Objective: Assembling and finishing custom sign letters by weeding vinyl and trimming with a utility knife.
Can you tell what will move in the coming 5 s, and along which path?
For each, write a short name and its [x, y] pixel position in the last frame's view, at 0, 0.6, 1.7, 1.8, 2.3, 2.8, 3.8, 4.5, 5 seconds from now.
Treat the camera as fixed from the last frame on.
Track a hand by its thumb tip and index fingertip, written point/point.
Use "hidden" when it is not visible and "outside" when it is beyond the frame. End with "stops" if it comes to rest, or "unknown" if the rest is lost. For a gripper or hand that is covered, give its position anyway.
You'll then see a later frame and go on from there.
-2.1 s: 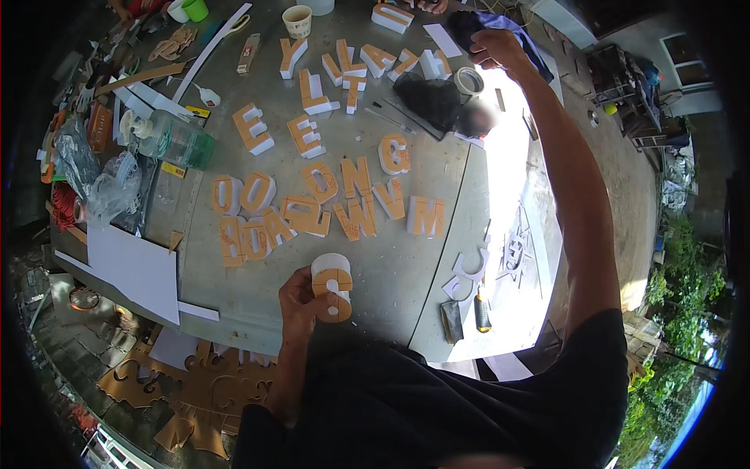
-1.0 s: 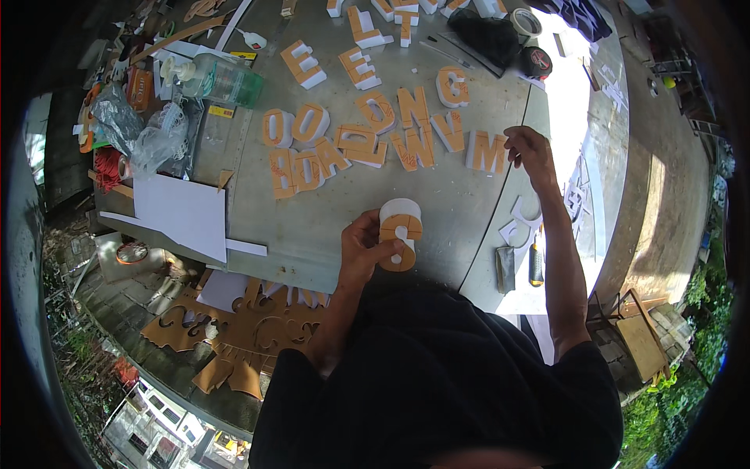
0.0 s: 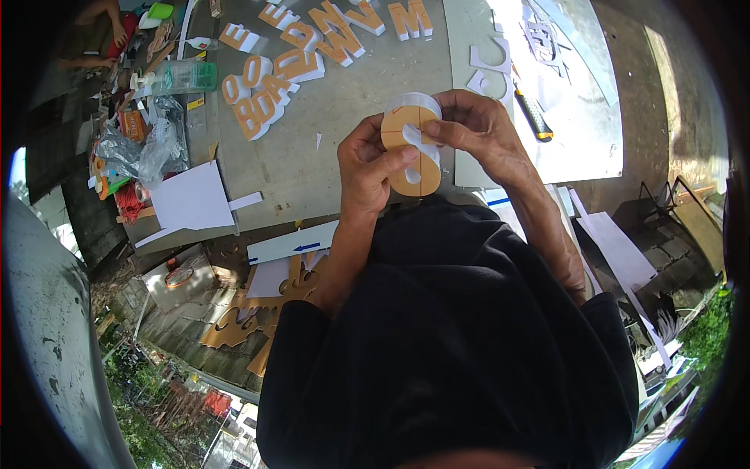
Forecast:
tan and white letter S: [411, 147] [384, 131] [427, 92] [427, 92] [413, 98] [399, 96] [362, 130] [385, 136] [412, 129]
thin metal needle file: hidden hidden hidden hidden hidden hidden hidden [444, 91] [415, 104]
left hand: [409, 153]/[402, 119] [380, 128]/[383, 110] [426, 85]/[415, 87] [426, 87]/[415, 85] [405, 95]/[401, 79] [393, 94]/[390, 82] [359, 132]/[356, 114] [386, 136]/[386, 118] [374, 148]/[365, 92]
right hand: [429, 129]/[427, 113] [404, 170]/[415, 146] [452, 106]/[440, 112] [451, 107]/[440, 111] [434, 121]/[442, 105] [454, 90]/[453, 91] outside [441, 89]/[449, 93] [431, 121]/[436, 98]

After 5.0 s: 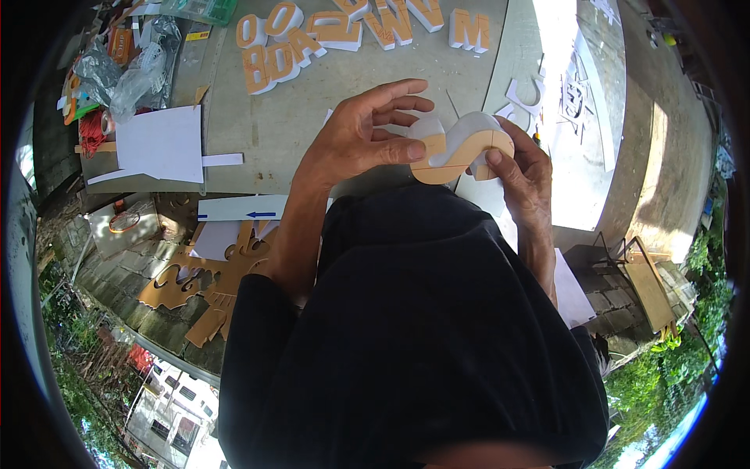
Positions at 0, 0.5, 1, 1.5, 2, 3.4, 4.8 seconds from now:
tan and white letter S: [461, 150] [458, 172] [455, 175] [458, 177] [458, 177] [458, 195] [457, 208]
left hand: [426, 160]/[421, 91] [414, 201]/[425, 136] [410, 203]/[420, 138] [411, 204]/[422, 142] [412, 192]/[425, 137] [418, 214]/[431, 155] [412, 222]/[431, 167]
right hand: [485, 152]/[484, 125] [485, 173]/[488, 138] [483, 180]/[485, 138] [473, 217]/[489, 138] [470, 226]/[486, 139] [493, 250]/[494, 154] [494, 261]/[495, 167]

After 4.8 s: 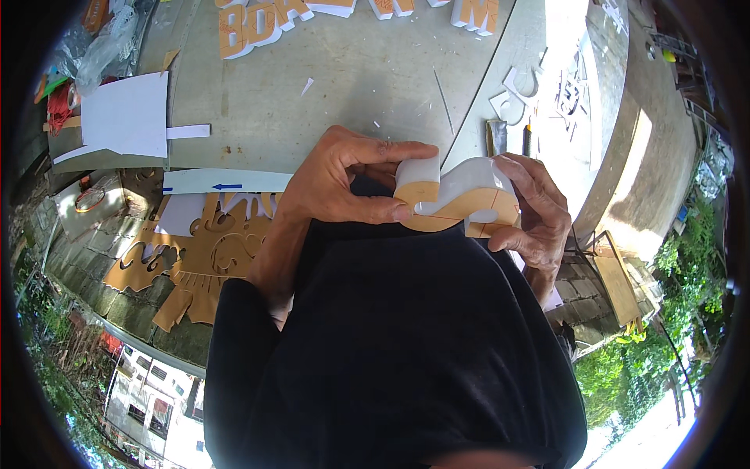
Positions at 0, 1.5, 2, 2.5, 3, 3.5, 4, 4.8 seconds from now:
tan and white letter S: [457, 199] [466, 189] [470, 179] [467, 181] [471, 178] [479, 161] [482, 161] [470, 141]
left hand: [405, 210]/[432, 151] [420, 215]/[434, 134] [428, 206]/[436, 134] [423, 199]/[434, 139] [430, 194]/[434, 124] [446, 196]/[438, 119] [448, 193]/[442, 118] [442, 156]/[436, 109]
right hand: [491, 259]/[499, 159] [497, 235]/[507, 154] [502, 224]/[513, 147] [500, 232]/[512, 151] [499, 223]/[509, 149] [511, 196]/[516, 139] [516, 193]/[519, 139] [505, 163]/[504, 133]

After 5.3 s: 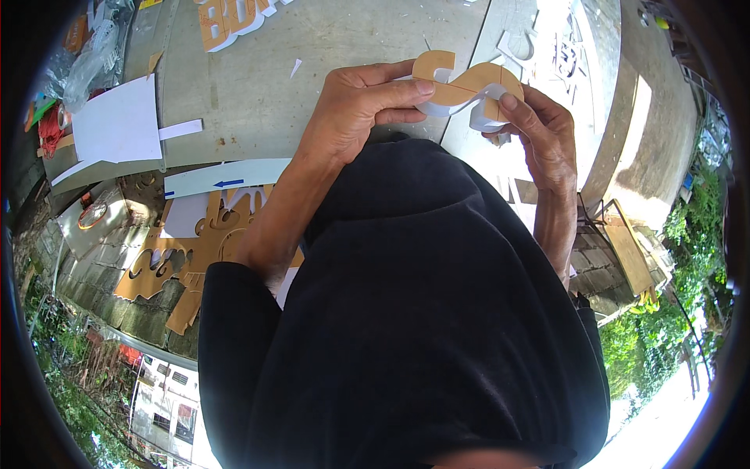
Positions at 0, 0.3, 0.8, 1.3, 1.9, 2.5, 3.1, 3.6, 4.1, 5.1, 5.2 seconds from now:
tan and white letter S: [468, 88] [468, 87] [483, 89] [485, 86] [480, 94] [478, 103] [476, 101] [475, 104] [492, 110] [473, 111] [468, 109]
left hand: [426, 85]/[424, 73] [422, 86]/[423, 70] [439, 91]/[434, 62] [440, 86]/[434, 62] [431, 97]/[433, 62] [425, 105]/[430, 66] [418, 105]/[426, 62] [418, 116]/[426, 60] [446, 132]/[423, 38] [420, 122]/[421, 63] [416, 119]/[417, 65]
right hand: [504, 100]/[498, 92] [505, 110]/[506, 85] [492, 139]/[511, 72] [492, 137]/[512, 73] [491, 141]/[511, 75] [489, 150]/[508, 81] [486, 144]/[507, 78] [484, 143]/[506, 78] [490, 148]/[523, 86] [479, 150]/[508, 86] [479, 148]/[507, 85]

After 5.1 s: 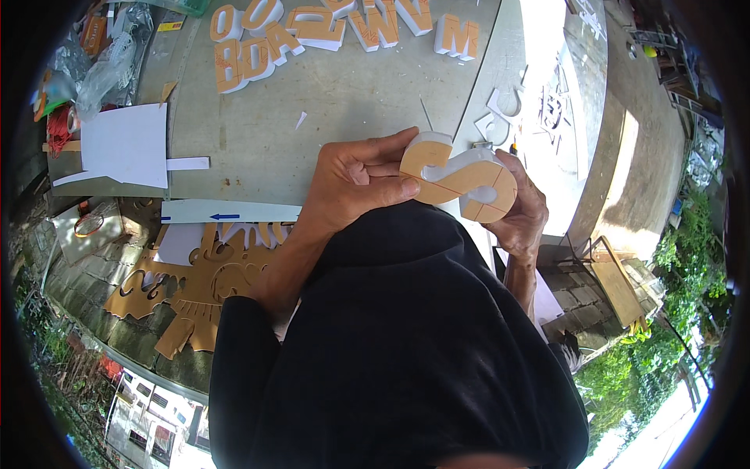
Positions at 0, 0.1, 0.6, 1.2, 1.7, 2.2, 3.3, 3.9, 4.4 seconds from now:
tan and white letter S: [458, 178] [454, 176] [452, 156] [452, 155] [462, 165] [459, 110] [460, 116] [467, 131] [476, 137]
left hand: [411, 190]/[415, 134] [408, 187]/[411, 134] [410, 159]/[415, 132] [414, 157]/[415, 135] [432, 178]/[422, 130] [427, 122]/[426, 110] [424, 131]/[426, 114] [427, 141]/[430, 121] [441, 152]/[435, 116]
right hand: [463, 211]/[492, 152] [463, 209]/[491, 151] [465, 200]/[484, 140] [463, 196]/[481, 141] [468, 206]/[491, 141] [461, 144]/[497, 121] [459, 150]/[506, 117] [470, 161]/[502, 121] [478, 162]/[510, 126]

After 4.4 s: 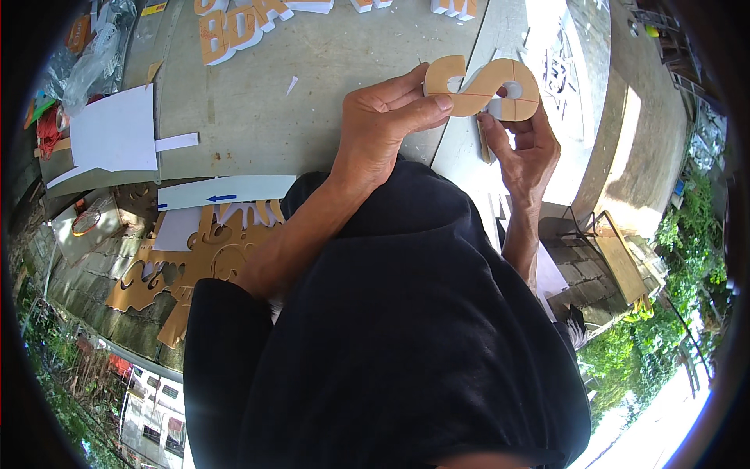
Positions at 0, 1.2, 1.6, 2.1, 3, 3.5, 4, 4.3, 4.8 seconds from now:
tan and white letter S: [482, 89] [464, 94] [451, 117] [456, 127] [438, 100] [416, 90] [357, 90] [362, 110] [378, 133]
thin metal needle file: [439, 69] [439, 69] [439, 69] [439, 69] [439, 69] [439, 69] [439, 69] [436, 79] [457, 113]
left hand: [445, 102]/[436, 67] [425, 106]/[419, 70] [410, 127]/[404, 78] [420, 142]/[404, 71] [412, 101]/[406, 80] [401, 88]/[397, 74] [339, 86]/[341, 73] [343, 101]/[344, 87] [365, 123]/[359, 105]
right hand: [484, 117]/[516, 81] [517, 118]/[505, 88] [490, 129]/[485, 101] [494, 146]/[489, 108] [477, 118]/[464, 101] [455, 109]/[443, 97] [460, 108]/[456, 103] [425, 93]/[435, 91] [460, 109]/[443, 97]

